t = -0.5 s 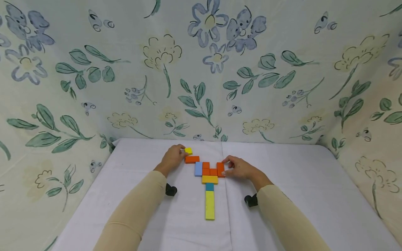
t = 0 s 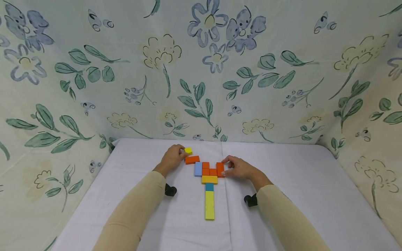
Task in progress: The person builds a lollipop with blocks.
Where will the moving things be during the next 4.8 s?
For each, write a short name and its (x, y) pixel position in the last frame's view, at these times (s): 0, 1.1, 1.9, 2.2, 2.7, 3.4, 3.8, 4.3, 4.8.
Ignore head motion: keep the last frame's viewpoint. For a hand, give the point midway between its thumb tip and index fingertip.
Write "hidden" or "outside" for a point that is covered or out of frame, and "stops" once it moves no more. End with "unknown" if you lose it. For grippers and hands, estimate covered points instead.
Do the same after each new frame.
small yellow cube block: (188, 151) (212, 162) stops
red-orange rectangular block: (192, 160) (192, 160) (192, 160) (192, 160) (192, 160) (193, 160) (195, 158) (206, 157) (210, 159)
left hand: (189, 152) (214, 163) (214, 166) (214, 166) (200, 157) (190, 162) (192, 160) (204, 158) (207, 158)

